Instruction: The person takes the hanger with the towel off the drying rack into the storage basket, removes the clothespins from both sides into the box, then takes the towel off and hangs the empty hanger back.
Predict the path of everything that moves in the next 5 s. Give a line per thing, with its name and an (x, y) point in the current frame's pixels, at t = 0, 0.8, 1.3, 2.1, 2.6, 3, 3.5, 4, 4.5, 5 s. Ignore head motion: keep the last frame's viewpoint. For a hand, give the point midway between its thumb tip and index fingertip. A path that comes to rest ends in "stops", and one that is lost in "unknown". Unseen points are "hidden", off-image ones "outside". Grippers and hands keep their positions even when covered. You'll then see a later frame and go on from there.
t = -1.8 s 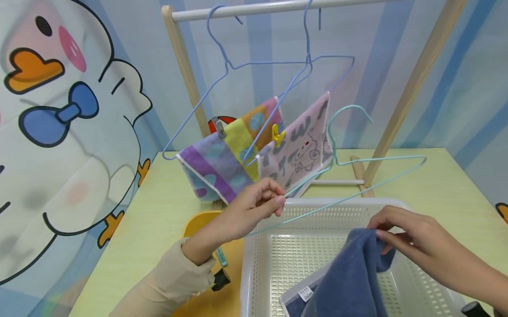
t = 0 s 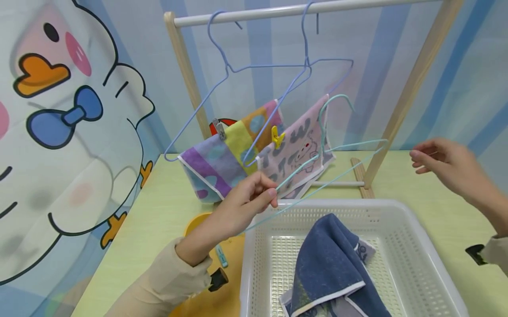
mint green wire hanger: (322, 160) (324, 154) (324, 149) (330, 142) (322, 135) (326, 112) (343, 80) (358, 62) (361, 60) (363, 76)
left hand: (273, 189) (278, 184) (278, 182) (287, 177) (278, 175) (284, 160) (302, 134) (318, 112) (325, 103) (327, 111)
right hand: (397, 153) (398, 100) (393, 99) (392, 102) stops

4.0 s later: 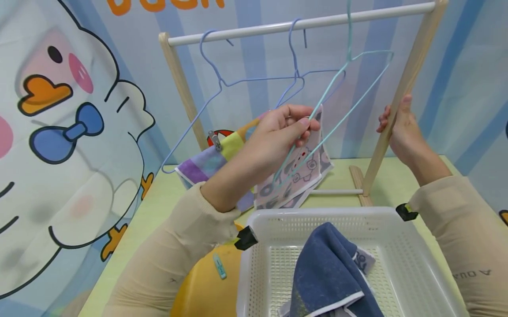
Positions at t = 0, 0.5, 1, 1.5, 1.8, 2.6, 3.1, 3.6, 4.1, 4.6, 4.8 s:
mint green wire hanger: (347, 72) (351, 69) (354, 85) (358, 86) (358, 86) (357, 82) stops
pink towel with gray letters: (296, 170) (296, 170) (296, 170) (296, 170) (296, 170) (296, 170) (296, 170) (296, 170) (278, 165) (274, 166) (272, 166)
left hand: (307, 121) (315, 112) (318, 120) (325, 123) (325, 125) (301, 126) (268, 114) (262, 130) (265, 136) (262, 135) (259, 134)

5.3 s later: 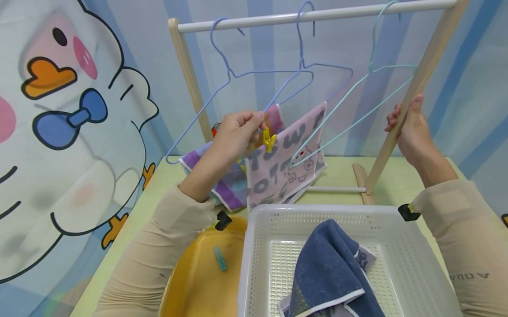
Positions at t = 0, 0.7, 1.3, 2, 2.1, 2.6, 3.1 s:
blue wire hanger: (302, 71) (289, 56) (282, 48) (256, 43) (250, 45) (224, 49) (235, 74)
pink towel with gray letters: (287, 160) (276, 157) (262, 160) (233, 177) (227, 182) (214, 193) (222, 224)
yellow clothespin: (268, 139) (257, 130) (244, 128) (206, 145) (199, 150) (171, 167) (170, 193)
left hand: (263, 125) (250, 115) (237, 113) (192, 126) (185, 130) (149, 150) (142, 171)

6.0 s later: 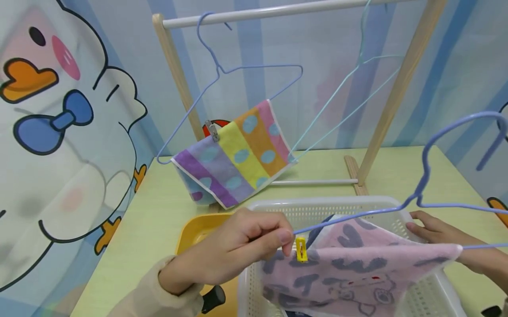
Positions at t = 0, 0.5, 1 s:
blue wire hanger: hidden (381, 194) (359, 182)
pink towel with gray letters: hidden (345, 269) (333, 265)

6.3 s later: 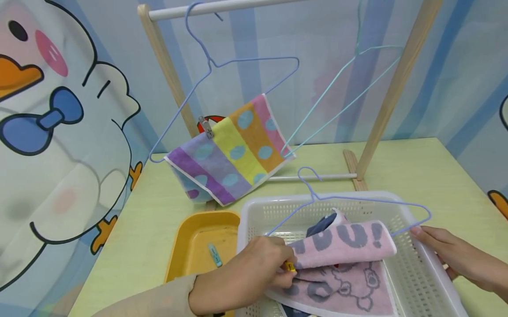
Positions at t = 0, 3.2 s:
yellow clothespin: (290, 266) (250, 227)
left hand: (287, 262) (255, 223)

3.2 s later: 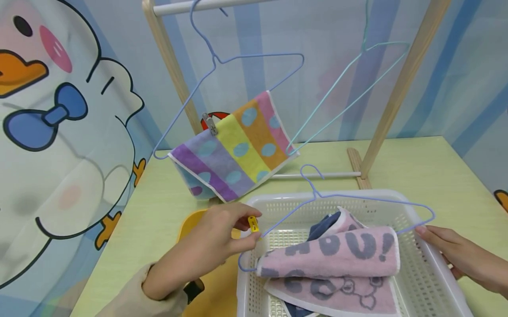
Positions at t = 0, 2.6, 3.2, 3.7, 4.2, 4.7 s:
yellow clothespin: (254, 225) (228, 244) (236, 239) hidden hidden hidden
left hand: (259, 221) (232, 231) (239, 219) (258, 216) (279, 210) (286, 213)

